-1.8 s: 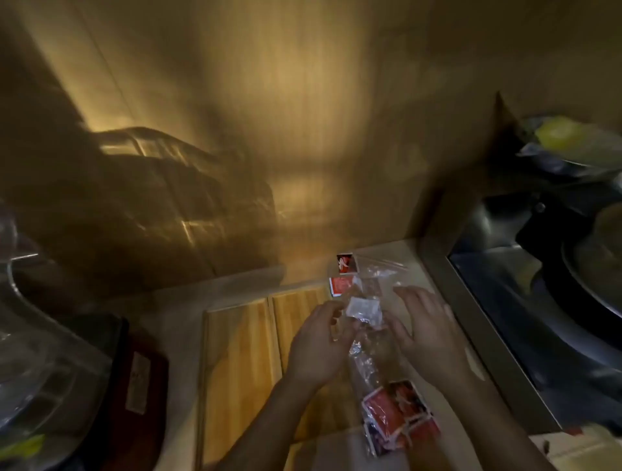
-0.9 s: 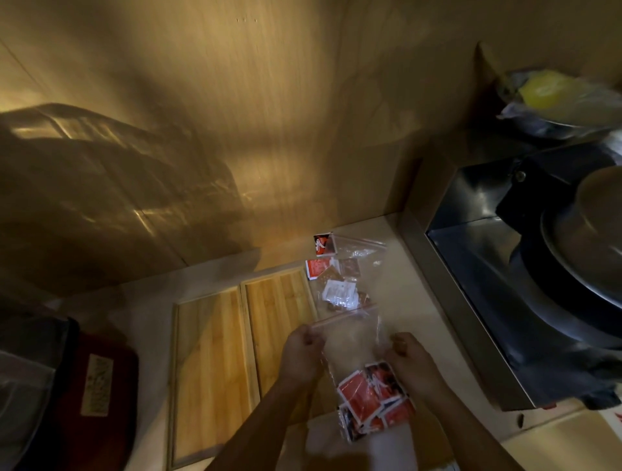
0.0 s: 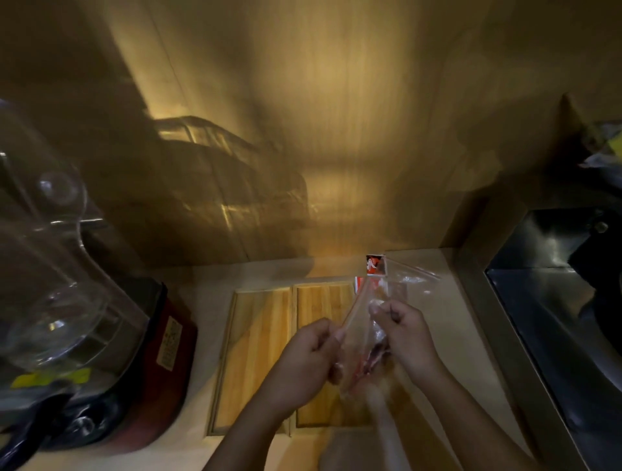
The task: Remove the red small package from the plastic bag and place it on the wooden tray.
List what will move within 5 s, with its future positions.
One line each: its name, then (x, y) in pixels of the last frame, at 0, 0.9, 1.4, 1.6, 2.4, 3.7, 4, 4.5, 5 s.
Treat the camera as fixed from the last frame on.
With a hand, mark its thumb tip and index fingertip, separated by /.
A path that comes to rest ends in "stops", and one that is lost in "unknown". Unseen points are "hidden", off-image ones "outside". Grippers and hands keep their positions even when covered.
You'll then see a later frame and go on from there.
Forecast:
clear zip plastic bag: (363, 340) (315, 374) (315, 373) (312, 376) (304, 375) (301, 370) (301, 383) (293, 366) (311, 356)
bunch of red sachets: (367, 367) hidden hidden hidden hidden hidden hidden (292, 373) (302, 401)
left hand: (343, 329)/(350, 347) (326, 374)/(324, 375) (324, 349)/(319, 369) (331, 354)/(305, 372) (299, 346)/(298, 363) (285, 352)/(283, 354) (301, 353)/(305, 341) (282, 322)/(268, 316) (299, 373)/(302, 354)
right hand: (370, 304)/(378, 324) (315, 350)/(313, 375) (315, 371)/(315, 392) (320, 385)/(316, 387) (313, 364)/(310, 380) (325, 342)/(337, 360) (306, 346)/(305, 348) (325, 319)/(336, 343) (336, 323)/(337, 301)

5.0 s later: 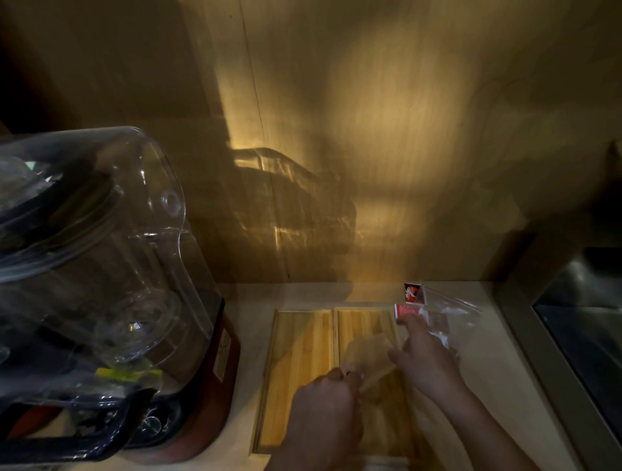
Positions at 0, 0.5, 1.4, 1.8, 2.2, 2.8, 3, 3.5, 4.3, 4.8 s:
clear zip plastic bag: (372, 374) (384, 426) (371, 397) (371, 385) (371, 381) (366, 375) (367, 374) (369, 417) (415, 377) (520, 433)
bunch of red sachets: (364, 418) (377, 451) (371, 437) (368, 417) (367, 398) (362, 366) (363, 368) (365, 349) stops
left hand: (361, 391)/(359, 373) (365, 397)/(340, 402) (342, 403)/(327, 412) (343, 413)/(338, 418) (345, 434)/(344, 439) (339, 419)/(343, 429) (346, 403)/(349, 410) (345, 403)/(348, 421) (373, 348)/(373, 357) (467, 411)/(472, 407)
right hand: (390, 345)/(390, 324) (429, 386)/(439, 382) (398, 403)/(401, 413) (393, 413)/(399, 420) (394, 444)/(409, 450) (400, 433)/(402, 434) (401, 412)/(404, 416) (386, 411)/(389, 423) (444, 372)/(448, 379) (548, 456)/(549, 461)

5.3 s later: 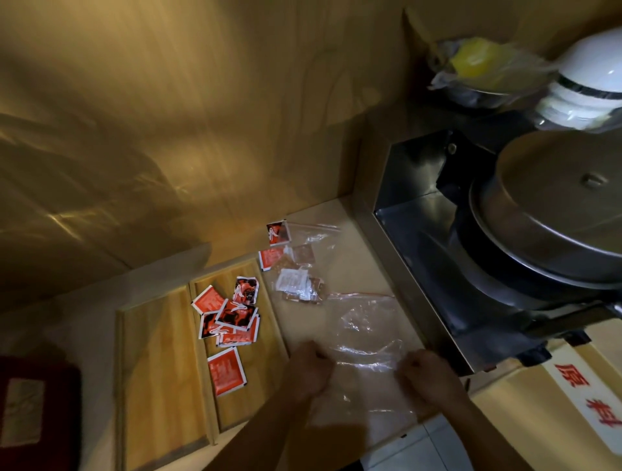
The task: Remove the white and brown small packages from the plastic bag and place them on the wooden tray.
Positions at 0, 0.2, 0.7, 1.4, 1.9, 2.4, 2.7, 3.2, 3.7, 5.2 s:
clear zip plastic bag: (367, 354) (364, 350) (337, 328) stops
clear zip plastic bag: (306, 262) (306, 262) (310, 265) (297, 250) (178, 319) (126, 404) (126, 411) (110, 427) (98, 432) (88, 437)
bunch of white and brown sachets: (298, 284) (298, 284) (305, 286) (301, 276) (196, 343) (138, 417) (133, 426) (133, 440) (119, 456) hidden
left hand: (330, 363)/(332, 373) (315, 338)/(315, 353) (293, 269)/(271, 252) (292, 271)/(285, 254) (141, 321)/(133, 323) (56, 410)/(74, 413) (77, 421)/(90, 428) (99, 429)/(111, 412) (84, 399)/(80, 429) (96, 409)/(113, 438)
right hand: (398, 363)/(397, 378) (401, 334)/(400, 336) (319, 261)/(333, 260) (308, 245)/(310, 249) (197, 307)/(192, 315) (161, 366)/(147, 378) (114, 357)/(113, 343) (72, 425)/(70, 441) (98, 413)/(96, 447) (112, 424)/(96, 454)

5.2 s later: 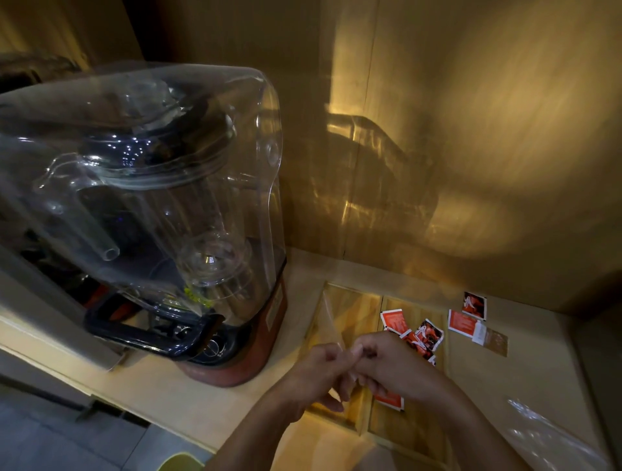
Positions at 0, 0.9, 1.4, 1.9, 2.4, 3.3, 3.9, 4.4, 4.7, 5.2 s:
clear zip plastic bag: (336, 354) (341, 360) (340, 365) (340, 363) (349, 354) (337, 389) (337, 371) (336, 370) (334, 367) (334, 344)
bunch of white and brown sachets: hidden (342, 387) (339, 382) (339, 371) (348, 360) (330, 435) (338, 410) (327, 403) (327, 394) (334, 349)
left hand: (363, 342)/(358, 369) (338, 358)/(346, 357) (342, 345)/(340, 347) (332, 330)/(314, 311) (328, 378)/(338, 371) (324, 321)/(324, 324) (337, 376)/(333, 346) (314, 384)/(297, 411) (309, 391)/(314, 404) (305, 350)/(308, 352)
right hand: (352, 359)/(353, 371) (345, 351)/(354, 368) (343, 338)/(342, 345) (371, 331)/(382, 357) (361, 325)/(352, 291) (384, 333)/(374, 336) (353, 377)/(353, 353) (345, 391)/(366, 434) (356, 409)/(362, 415) (358, 374)/(361, 361)

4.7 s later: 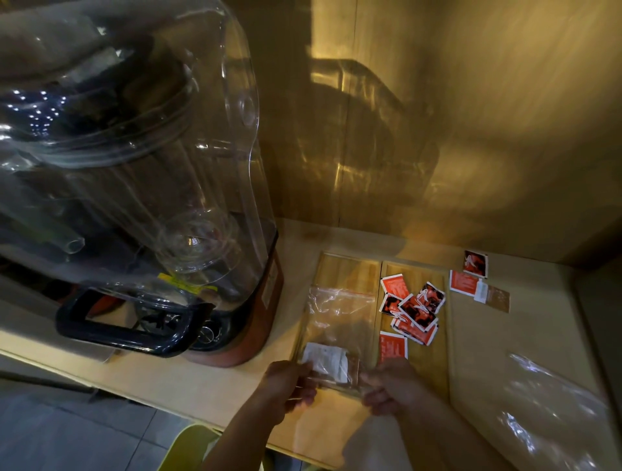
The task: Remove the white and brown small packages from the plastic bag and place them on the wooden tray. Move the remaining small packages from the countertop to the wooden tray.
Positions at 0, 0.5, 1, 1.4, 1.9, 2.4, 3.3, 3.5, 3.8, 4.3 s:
clear zip plastic bag: (336, 340) (334, 318) (334, 333) (335, 343) (335, 330) (381, 315) (543, 422) (541, 430) (545, 434) (543, 389)
bunch of white and brown sachets: (330, 364) (335, 320) (331, 325) (334, 308) stops
left hand: (312, 365)/(318, 377) (305, 326)/(308, 328) (320, 336)/(325, 348) (310, 346)/(319, 345) (318, 311)/(322, 322) (358, 306)/(361, 307) (508, 409)/(514, 404) (506, 419)/(503, 410) (511, 416)/(500, 408) (501, 324)/(492, 312)
right hand: (361, 379)/(367, 384) (361, 346)/(364, 332) (348, 356)/(348, 368) (356, 360)/(359, 367) (364, 320)/(374, 325) (416, 309)/(420, 315) (592, 456)/(577, 448) (579, 462)/(570, 456) (588, 443)/(579, 439) (571, 351)/(566, 346)

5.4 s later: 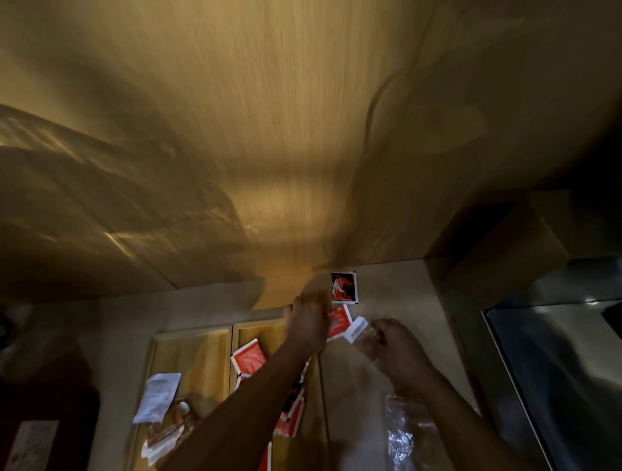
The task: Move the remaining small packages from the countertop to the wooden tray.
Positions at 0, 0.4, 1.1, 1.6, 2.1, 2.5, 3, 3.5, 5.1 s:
red sachet: (337, 322) (312, 355) (278, 456) stops
brown sachet with white end: (363, 336) (366, 351) (301, 412) (189, 470) (177, 454) (182, 457) stops
red and black sachet: (343, 287) (343, 287) (343, 287) (343, 287) (343, 287) (343, 287) (342, 284) (334, 301) (245, 446)
left hand: (328, 313)/(324, 303) (304, 345)/(296, 352) (234, 464)/(225, 448) outside outside outside outside outside outside
right hand: (363, 343)/(362, 335) (369, 352)/(370, 365) (310, 398)/(312, 418) (203, 452)/outside (200, 434)/(211, 430) (298, 331)/(290, 347) (327, 292)/(360, 287) (333, 305)/(329, 316) outside

